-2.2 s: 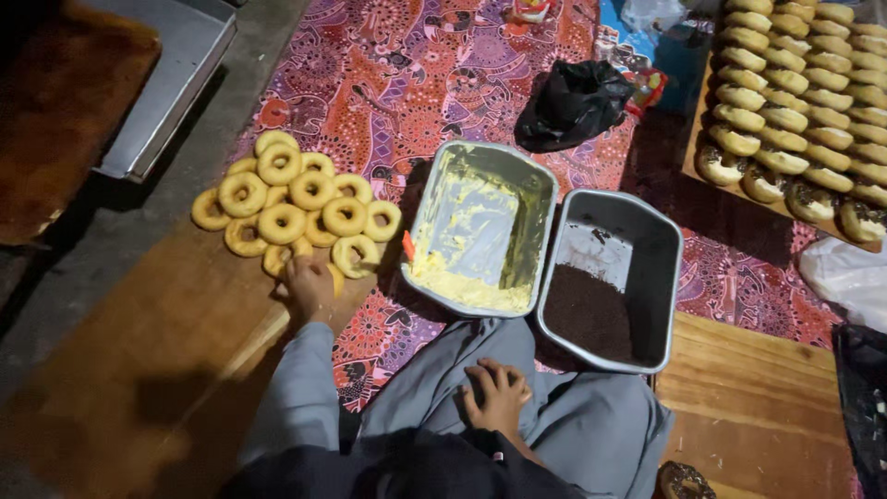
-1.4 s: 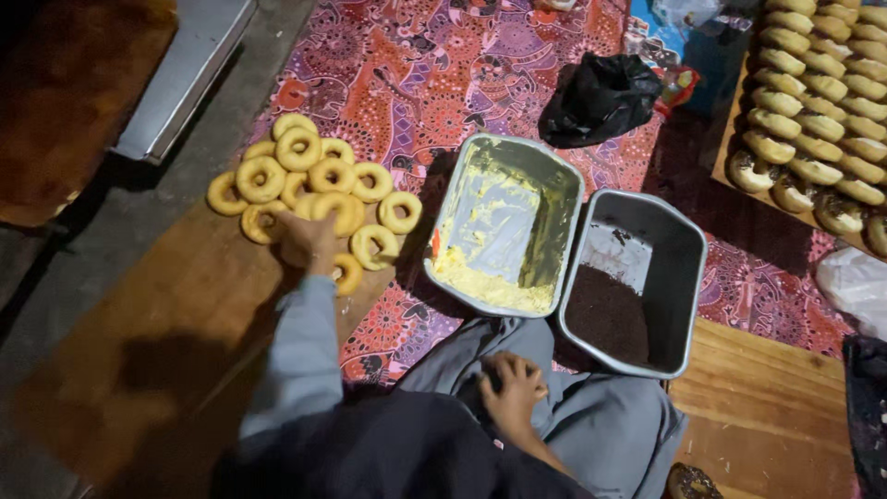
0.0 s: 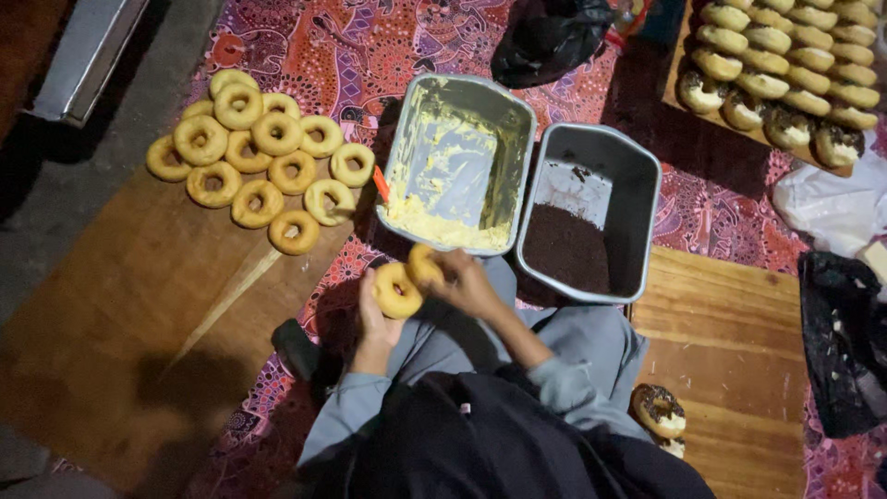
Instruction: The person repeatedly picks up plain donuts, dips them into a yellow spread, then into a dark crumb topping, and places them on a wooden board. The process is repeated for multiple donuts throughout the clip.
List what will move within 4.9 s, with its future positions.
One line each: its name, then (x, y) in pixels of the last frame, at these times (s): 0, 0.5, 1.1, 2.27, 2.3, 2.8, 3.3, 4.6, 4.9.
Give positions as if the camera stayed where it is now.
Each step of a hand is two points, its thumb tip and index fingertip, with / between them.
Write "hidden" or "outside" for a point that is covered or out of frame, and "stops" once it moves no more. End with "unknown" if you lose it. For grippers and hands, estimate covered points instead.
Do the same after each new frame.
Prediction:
ring donut: (425, 266) (425, 231) (445, 232) (591, 262) (602, 266) (658, 359) (657, 378) stops
ring donut: (396, 290) (405, 273) (416, 269) (499, 302) (497, 301) (484, 298) (536, 342) (665, 342) (660, 350)
left hand: (367, 271)/(393, 267) (377, 261)/(398, 252) (381, 267)/(410, 253) (466, 287)/(486, 286) (464, 286)/(485, 285) (450, 281)/(473, 280) (518, 308)/(537, 326) (481, 283)/(497, 289) (479, 283)/(494, 287)
right hand: (428, 285)/(433, 260) (430, 256)/(425, 239) (441, 246)/(442, 228) (607, 265)/(594, 252) (621, 271)/(604, 255) (673, 368)/(682, 362) (581, 336)/(558, 326) (677, 348)/(676, 341) (665, 366)/(689, 361)

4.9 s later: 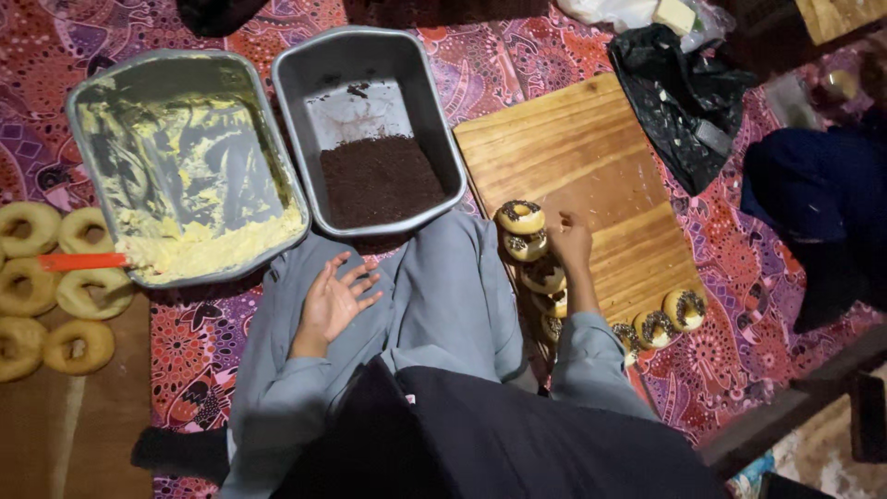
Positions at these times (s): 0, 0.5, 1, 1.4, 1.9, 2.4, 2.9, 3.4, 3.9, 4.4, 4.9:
ring donut: (14, 347) (14, 347) (14, 347) (14, 347) outside (240, 360) (264, 356) (242, 243) (199, 262) (192, 303) (211, 310)
golden ring donut: (78, 348) (78, 348) (78, 348) (78, 348) (32, 327) (239, 316) (200, 288) (209, 297) (252, 302) (240, 312) (235, 309)
left hand: (327, 264)/(348, 256) (325, 262)/(346, 255) (244, 310)/(267, 293) (81, 354)/(92, 382) (30, 327)/(25, 369) (249, 343)/(241, 338) (246, 334)/(256, 326) (222, 285)/(212, 288) (222, 316)/(240, 289) (219, 313)/(237, 283) (213, 313)/(234, 281)
right hand: (545, 223)/(562, 205) (518, 263)/(553, 210) (506, 234)/(543, 190) (505, 213)/(549, 177) (452, 206)/(471, 173) (274, 297)/(281, 293) (285, 344)/(280, 335) (299, 271)/(270, 253) (248, 268)/(233, 253) (242, 305)/(226, 290) (267, 320)/(241, 306)

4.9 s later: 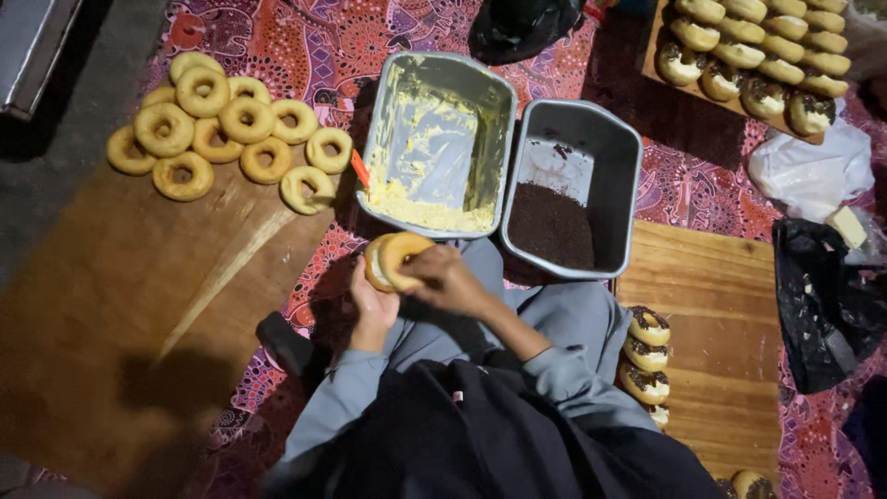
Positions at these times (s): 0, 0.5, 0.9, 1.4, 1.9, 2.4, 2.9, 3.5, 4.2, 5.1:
ring donut: (405, 259) (465, 269) (492, 254) (538, 232) (654, 294) (647, 300) stops
golden ring donut: (377, 265) (430, 274) (451, 255) (481, 289) (473, 284) (523, 315) (533, 226) (660, 273) (649, 273) (647, 270)
pale ring donut: (328, 150) (328, 150) (328, 150) (328, 150) (328, 150) (328, 150) (328, 150) (328, 150) (328, 150) (334, 246)
pale ring donut: (306, 190) (306, 190) (306, 190) (306, 190) (306, 190) (306, 190) (306, 190) (306, 190) (306, 190) (354, 264)
left hand: (357, 258)/(384, 243) (412, 252)/(442, 246) (434, 239)/(460, 235) (453, 273)/(480, 276) (441, 266)/(470, 268) (506, 281)/(522, 292) (476, 266)/(494, 271) (474, 261)/(494, 267) (261, 208)/(261, 208) (339, 261)/(311, 255)
right hand: (415, 290)/(405, 267) (468, 295)/(463, 270) (495, 295)/(488, 257) (545, 236)/(540, 226) (672, 303)/(681, 292) (568, 302)/(548, 290) (522, 229)/(523, 212) (676, 281)/(673, 270) (634, 298)/(636, 292) (466, 254)/(468, 229)

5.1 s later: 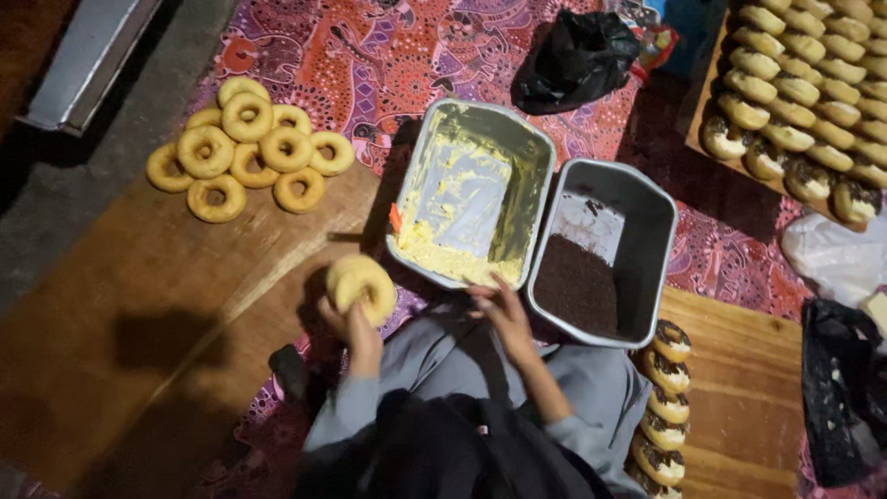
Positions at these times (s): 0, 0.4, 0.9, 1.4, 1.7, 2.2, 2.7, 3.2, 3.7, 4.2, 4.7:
pale ring donut: (355, 281) (413, 327) (427, 269) (406, 295) (449, 265) (468, 322) (508, 360) (525, 367) (480, 296) (436, 323) (503, 331)
pale ring donut: (373, 301) (391, 339) (403, 307) (396, 315) (412, 309) (445, 342) (470, 347) (495, 351) (448, 338) (405, 334) (470, 346)
left hand: (358, 294)/(330, 284) (383, 328)/(393, 313) (370, 295)/(395, 288) (368, 298)/(395, 283) (376, 301)/(396, 289) (421, 307)/(450, 297) (451, 319)/(479, 311) (474, 344)/(494, 319) (413, 317)/(435, 305) (375, 314)/(405, 301) (450, 329)/(478, 317)
right hand: (486, 304)/(490, 277) (424, 346)/(424, 314) (435, 297)/(431, 274) (426, 322)/(417, 301) (445, 278)/(442, 260) (470, 345)/(465, 313) (502, 395)/(505, 354) (502, 386)/(518, 353) (468, 318)/(476, 292) (437, 343)/(436, 317) (486, 358)/(491, 332)

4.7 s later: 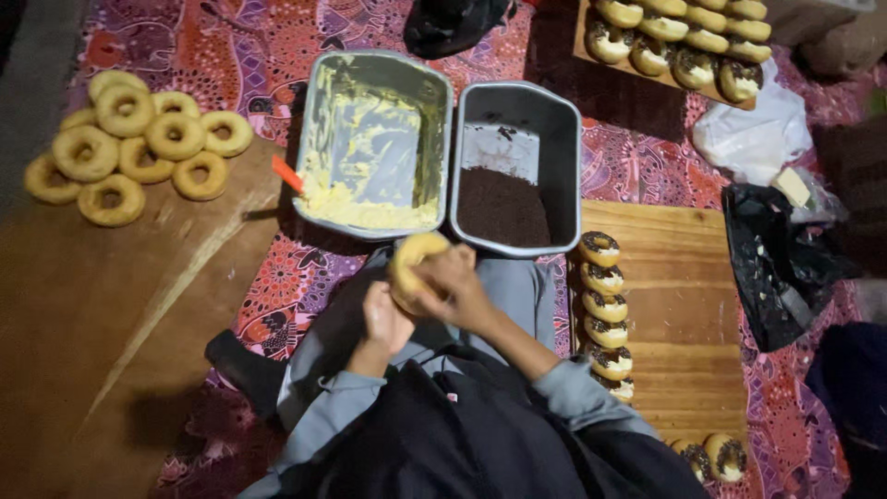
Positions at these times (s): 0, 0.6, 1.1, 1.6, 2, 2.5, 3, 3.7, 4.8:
pale ring donut: (420, 261) (490, 204) (524, 223) (603, 225) (596, 226) stops
pale ring donut: (403, 290) (426, 269) (450, 286) (446, 284) (457, 291) (520, 198) (541, 229) (655, 436) (653, 440)
left hand: (386, 281)/(413, 265) (396, 265)/(426, 256) (420, 280)/(444, 276) (413, 276)/(436, 273) (427, 275)/(453, 281) (443, 258)/(466, 269) (439, 254)/(461, 266) (421, 249)/(446, 257) (422, 255)/(447, 262)
right hand: (415, 293)/(413, 266) (491, 214)/(490, 191) (541, 229)/(532, 214) (617, 234)/(627, 226) (585, 256)/(578, 242) (513, 207)/(520, 190) (562, 235)/(547, 220) (664, 457)/(672, 446) (564, 263)/(610, 239)

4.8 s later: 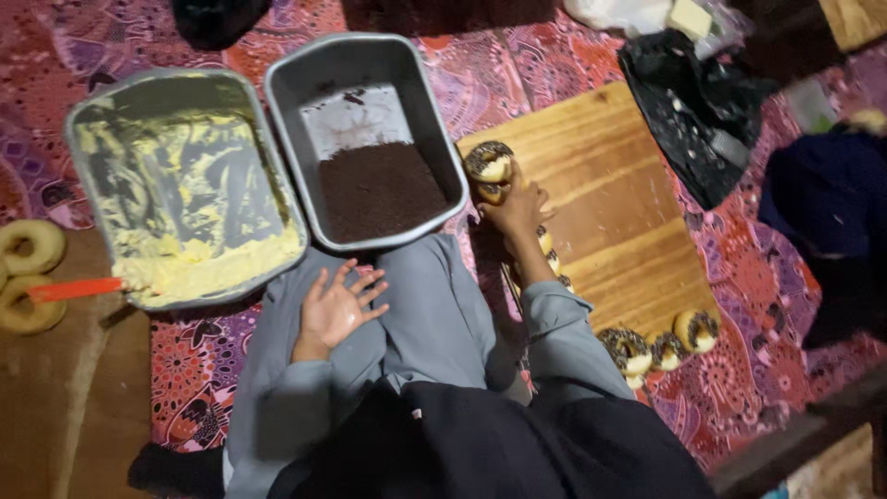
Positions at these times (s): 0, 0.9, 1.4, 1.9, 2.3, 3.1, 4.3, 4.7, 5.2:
ring donut: outside outside outside (68, 333) (326, 280) (200, 299) (271, 243) (380, 166) (431, 201)
ring donut: hidden outside outside (46, 351) (287, 332) (225, 326) (288, 290) (324, 280) (345, 294)
left hand: (323, 269)/(354, 262) (21, 359)/(35, 356) outside (94, 325)/(50, 340) (262, 328)/(286, 300) (192, 322)/(217, 289) (258, 296)/(283, 265) (295, 286)/(323, 264) (311, 291)/(349, 269)
right hand: (480, 206)/(516, 161) (463, 259)/(472, 236) (456, 262)/(466, 242) (418, 266)/(422, 246) (323, 290)/(332, 265) (238, 310)/(215, 299) (283, 267)/(269, 242) (368, 187)/(367, 161) (459, 192)/(437, 180)

